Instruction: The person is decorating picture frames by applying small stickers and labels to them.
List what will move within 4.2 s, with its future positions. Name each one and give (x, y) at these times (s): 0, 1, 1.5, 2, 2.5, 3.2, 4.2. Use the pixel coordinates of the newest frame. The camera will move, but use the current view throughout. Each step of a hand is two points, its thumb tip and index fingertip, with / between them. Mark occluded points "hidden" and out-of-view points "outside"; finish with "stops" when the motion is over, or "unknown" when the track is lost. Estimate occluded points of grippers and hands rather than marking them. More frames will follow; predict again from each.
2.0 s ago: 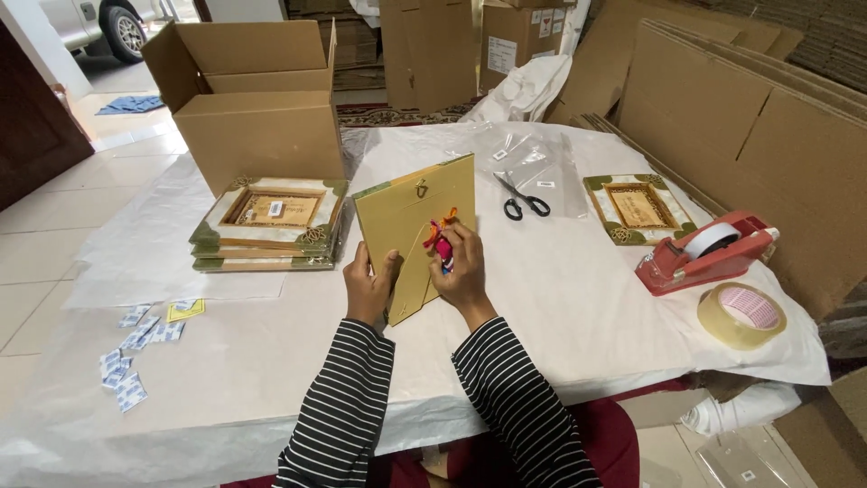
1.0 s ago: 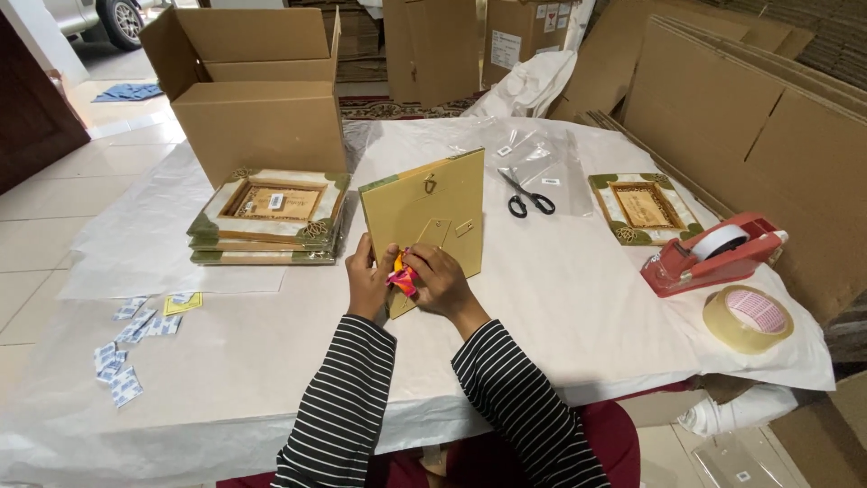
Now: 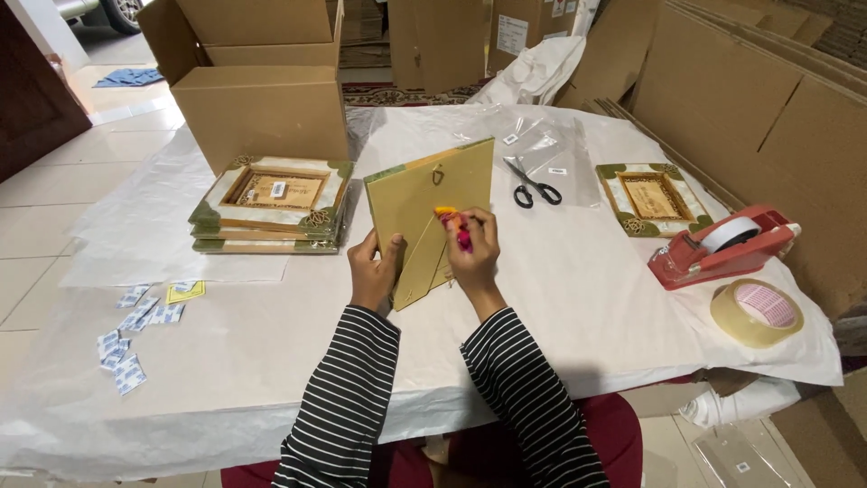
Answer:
multicolored cloth: (457, 228) (461, 216) (437, 225) (414, 236) (449, 219) (387, 246) (389, 252)
left hand: (400, 230)/(397, 239) (399, 231)/(392, 241) (397, 233)/(390, 246) (398, 232)/(392, 245) (389, 232)/(390, 245) (377, 228)/(385, 248) (375, 230)/(381, 253)
right hand: (451, 221)/(459, 221) (461, 218)/(464, 211) (438, 227)/(439, 220) (416, 245)/(414, 237) (450, 220)/(452, 211) (395, 256)/(391, 250) (395, 261)/(392, 257)

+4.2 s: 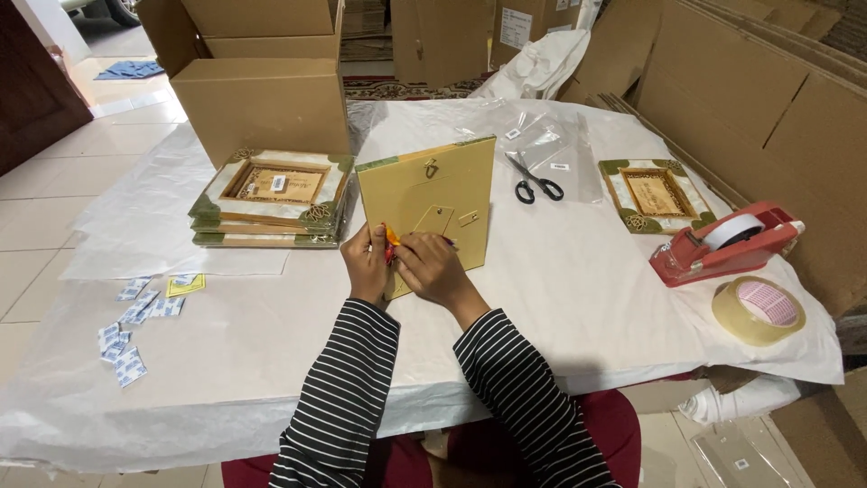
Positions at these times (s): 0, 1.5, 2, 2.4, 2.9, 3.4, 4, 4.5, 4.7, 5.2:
green and white picture frame: (428, 213) (427, 213) (440, 226) (425, 214) (440, 225) (422, 214) (403, 212) (386, 223) (384, 224) (377, 219)
multicolored cloth: (392, 245) (498, 195) (520, 208) (491, 206) (517, 206) (493, 210) (452, 222) (377, 247) (367, 235) (395, 228)
left hand: (378, 223)/(383, 247) (382, 226)/(386, 247) (388, 232)/(387, 252) (383, 219)/(385, 243) (390, 227)/(390, 250) (377, 215)/(381, 232) (415, 255)/(374, 191) (338, 240)/(372, 212) (327, 241)/(356, 212) (313, 227)/(336, 197)
right hand: (398, 255)/(395, 251) (480, 197)/(477, 221) (501, 207)/(498, 232) (483, 198)/(477, 227) (506, 207)/(497, 230) (469, 205)/(476, 222) (447, 225)/(451, 234) (380, 262)/(380, 230) (379, 261)/(368, 231) (407, 238)/(396, 222)

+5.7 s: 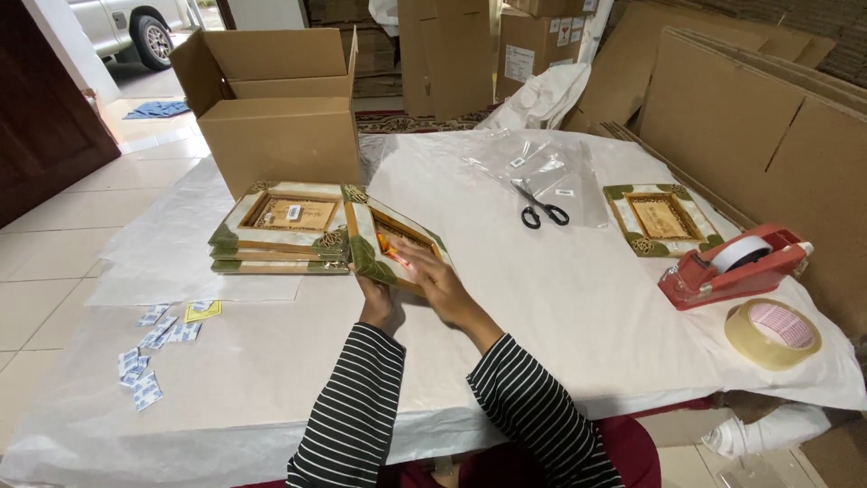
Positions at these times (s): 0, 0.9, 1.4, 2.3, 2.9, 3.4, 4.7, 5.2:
green and white picture frame: (398, 243) (407, 251) (409, 244) (414, 239) (417, 235) (410, 236) (412, 245) (428, 233)
multicolored cloth: (393, 249) (423, 255) (431, 241) (443, 229) (426, 246) (432, 233) (444, 244) (443, 230)
left hand: (352, 256)/(369, 226) (451, 287)/(413, 252) (425, 276)/(410, 258) unknown
right hand: (408, 268)/(388, 254) (437, 260)/(429, 250) (422, 256)/(427, 237) (421, 289)/(420, 228) (411, 272)/(408, 262) (425, 249)/(416, 226) (448, 250)/(442, 243) (432, 251)/(428, 226)

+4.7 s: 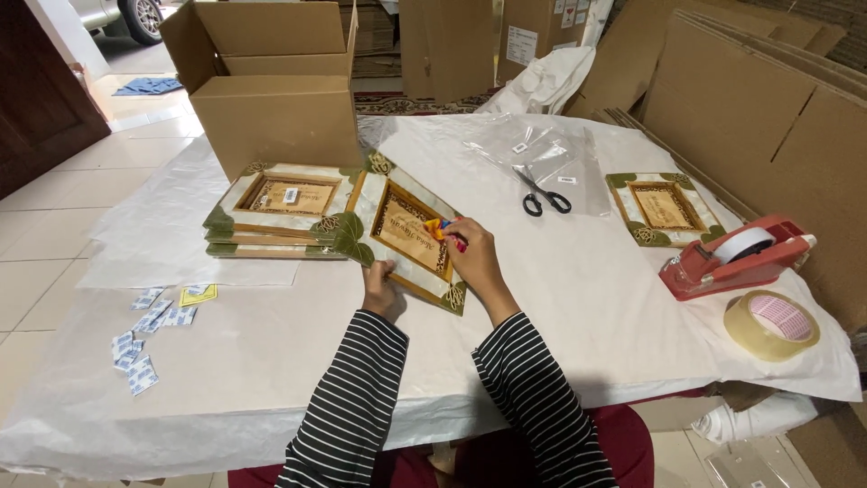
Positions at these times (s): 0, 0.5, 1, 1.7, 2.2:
green and white picture frame: (412, 233) (429, 221) (424, 227) (436, 238) (425, 243)
multicolored cloth: (446, 233) (446, 220) (438, 234) (472, 212) (474, 244)
left hand: (394, 267)/(395, 254) (425, 286)/(430, 278) (399, 271)/(391, 247) (403, 267)/(393, 252) (385, 250)/(374, 247)
right hand: (449, 239)/(444, 233) (434, 241)/(430, 215) (450, 241)/(440, 242) (475, 219)/(475, 191) (473, 220)/(469, 233)

